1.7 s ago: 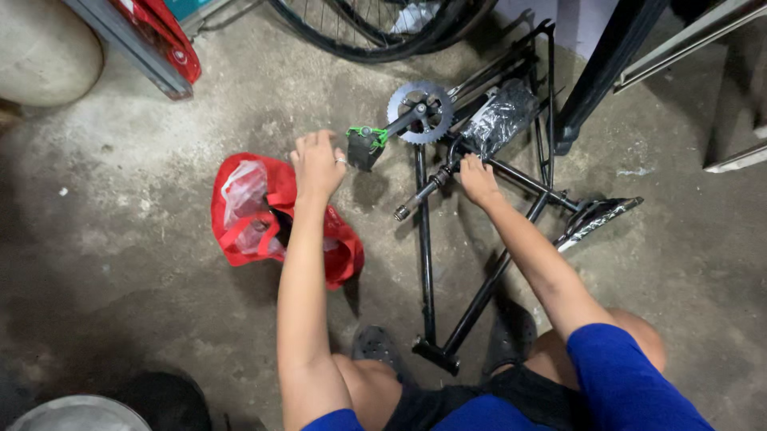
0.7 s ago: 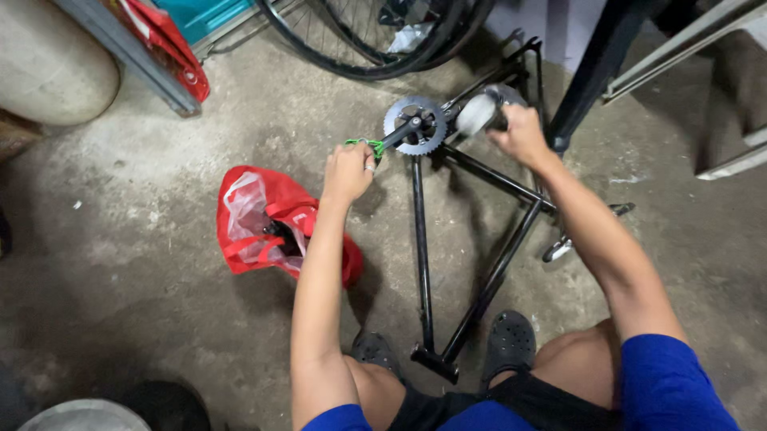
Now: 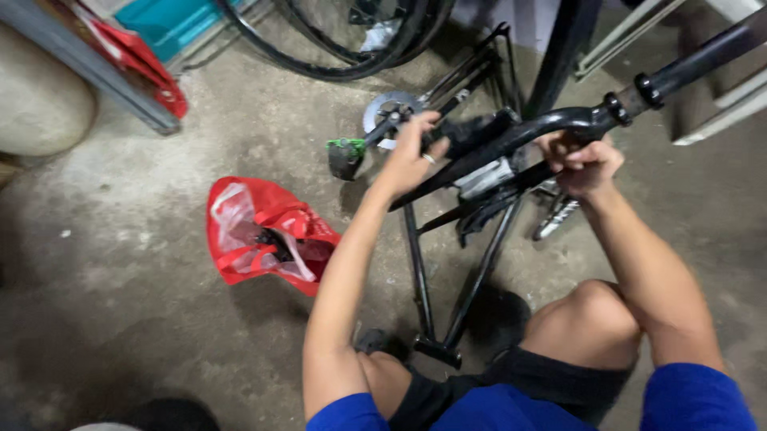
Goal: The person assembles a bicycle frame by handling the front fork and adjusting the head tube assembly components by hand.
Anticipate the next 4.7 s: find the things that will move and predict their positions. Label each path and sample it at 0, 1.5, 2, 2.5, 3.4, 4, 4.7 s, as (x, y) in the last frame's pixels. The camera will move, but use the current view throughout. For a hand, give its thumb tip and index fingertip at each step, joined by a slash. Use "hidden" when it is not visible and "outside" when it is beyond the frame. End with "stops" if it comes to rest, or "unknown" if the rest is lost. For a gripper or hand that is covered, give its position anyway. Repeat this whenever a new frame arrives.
black bicycle front fork: (569, 132) (555, 134) (562, 126) (542, 124) (534, 153) (553, 141) (535, 154)
black and clear plastic wrapping: (482, 180) (473, 189) (504, 172) (488, 157) (500, 167) (496, 174) (344, 177)
left hand: (445, 147)/(435, 117) (496, 210)/(506, 196) (488, 173)/(493, 135) (459, 154)/(472, 130) (473, 166)/(476, 151) (464, 168)/(463, 166) (307, 151)/(303, 141)
right hand: (575, 157)/(573, 157) (562, 118)/(560, 130) (582, 109)/(570, 129) (543, 141)/(518, 139) (521, 141)/(527, 137) (555, 129)/(553, 121) (549, 146)/(546, 140)

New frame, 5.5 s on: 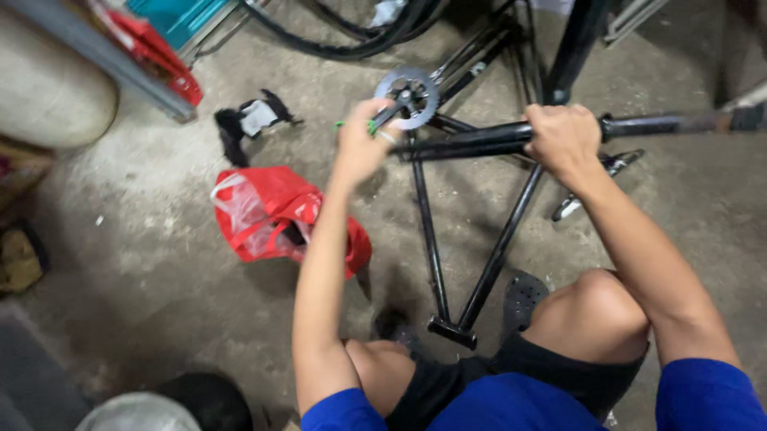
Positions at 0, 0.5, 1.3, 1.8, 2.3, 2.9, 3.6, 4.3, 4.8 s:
black bicycle front fork: (557, 134) (550, 132) (537, 151) (524, 152) (518, 154) (504, 157) (496, 163) (495, 157) (499, 154)
left hand: (398, 130)/(385, 109) (497, 157)/(490, 146) (487, 180)/(489, 173) (483, 181)/(488, 175) (485, 180)/(488, 174) (536, 107)/(541, 65) (514, 112)/(533, 91) (529, 86)/(516, 82) (536, 78)/(521, 67)
right hand: (528, 141)/(531, 123) (519, 131)/(519, 124) (536, 138)/(552, 124) (515, 155)/(523, 131) (499, 156)/(506, 146) (481, 161)/(490, 144) (472, 171)/(482, 154) (470, 166)/(479, 152) (474, 160)/(488, 149)

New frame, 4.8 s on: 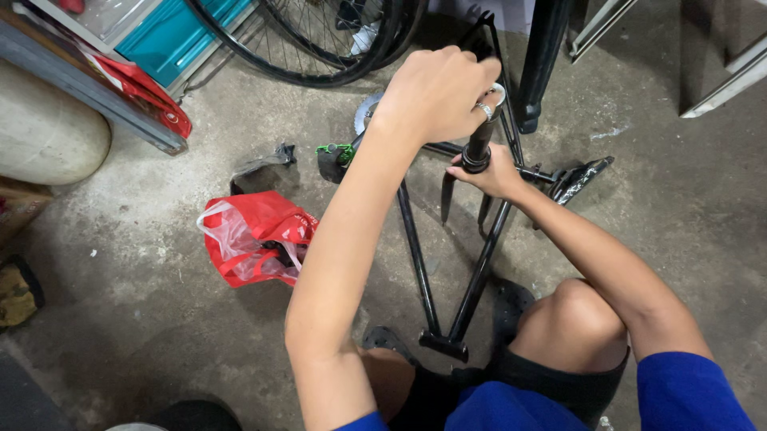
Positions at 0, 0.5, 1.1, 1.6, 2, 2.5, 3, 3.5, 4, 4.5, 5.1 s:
black bicycle front fork: (473, 165) (471, 164) (470, 166) (479, 154) (488, 146) (489, 123) (477, 131) (465, 149) (464, 153) (468, 151) (466, 161)
left hand: (489, 94)/(475, 85) (490, 93)/(473, 86) (496, 90)/(476, 84) (434, 95)/(420, 65) (365, 206)/(366, 204) (359, 209)/(357, 205) (460, 159)/(447, 160) (447, 159)/(454, 175) (430, 182)/(420, 179) (417, 146)/(404, 160) (414, 145)/(406, 155)
right hand: (449, 173)/(463, 161) (450, 170)/(458, 162) (447, 173)/(453, 165) (457, 159)/(466, 155) (467, 149)/(474, 147) (470, 123)/(480, 128) (462, 122)/(463, 129) (475, 150)/(475, 161) (471, 149)/(470, 163) (475, 140)/(472, 155) (466, 160)/(483, 162)

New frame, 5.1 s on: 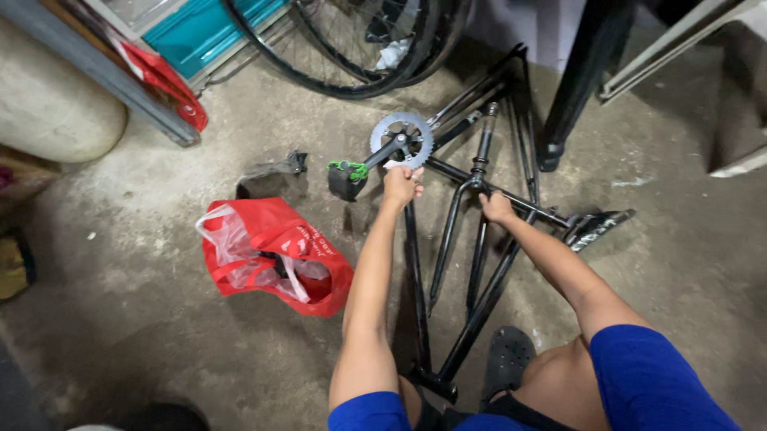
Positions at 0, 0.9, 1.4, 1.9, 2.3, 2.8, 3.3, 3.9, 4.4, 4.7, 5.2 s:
black bicycle front fork: (473, 189) (479, 189) (479, 189) (479, 189) (475, 184) (526, 145) (514, 180) (488, 212) (488, 213) (488, 206) (483, 195)
left hand: (422, 169)/(411, 178) (486, 144)/(468, 137) (442, 173)/(436, 172) (461, 197)/(440, 194) (460, 203)/(449, 211) (491, 185)/(490, 196) (407, 120)/(416, 92) (396, 147)/(389, 155) (391, 151)/(381, 161) (382, 147)/(374, 157) (364, 144)/(360, 158)
right hand: (473, 189)/(490, 192) (501, 122)/(497, 127) unknown

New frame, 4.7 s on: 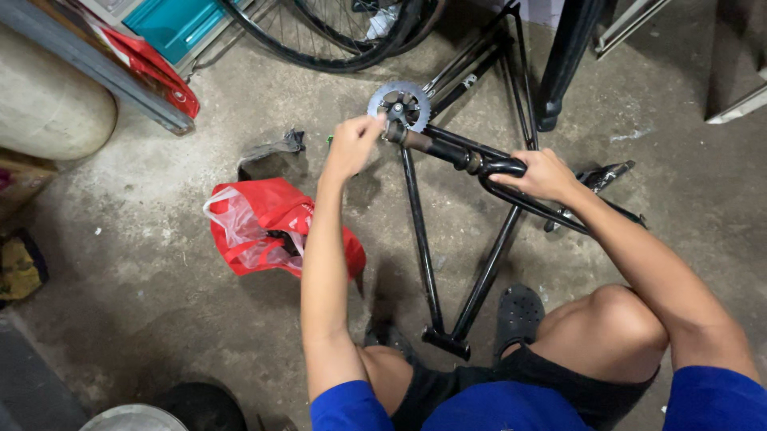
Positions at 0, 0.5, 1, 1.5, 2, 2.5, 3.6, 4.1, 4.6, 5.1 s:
black bicycle front fork: (491, 168) (486, 156) (472, 163) (467, 164) (467, 166) (464, 163) (471, 163) stops
left hand: (381, 120)/(373, 131) (362, 119)/(359, 134) (358, 137)/(363, 148) (355, 140)/(355, 153) (356, 142)/(358, 149) (355, 142)/(355, 149) (357, 136)/(356, 153) (359, 137)/(359, 158) stops
right hand: (494, 180)/(507, 170) (481, 167)/(494, 157) (474, 171)/(487, 160) (469, 173)/(487, 164) (470, 175)/(487, 166) (471, 172)/(486, 162) (477, 172)/(496, 165) stops

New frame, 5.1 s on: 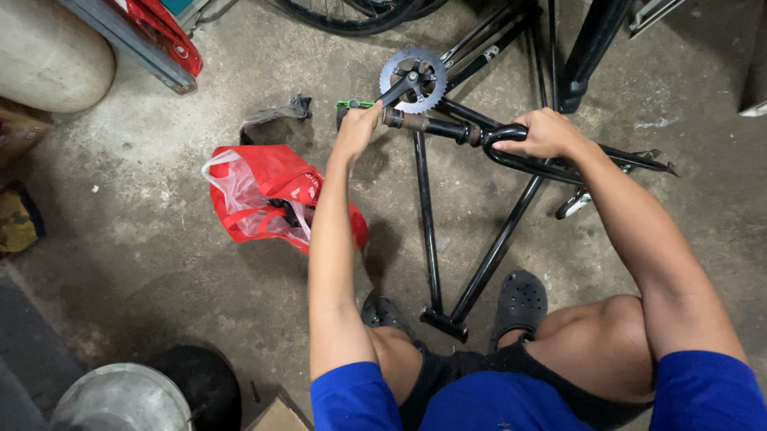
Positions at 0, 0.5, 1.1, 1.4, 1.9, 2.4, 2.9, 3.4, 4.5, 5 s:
left hand: (376, 105)/(372, 127) (374, 106)/(375, 125) (373, 103)/(371, 122) (373, 109)/(373, 118) (372, 103)/(372, 126) (372, 106)/(371, 124) (372, 108)/(370, 126) (371, 103)/(370, 134) (381, 120)/(368, 139) (374, 102)/(376, 135)

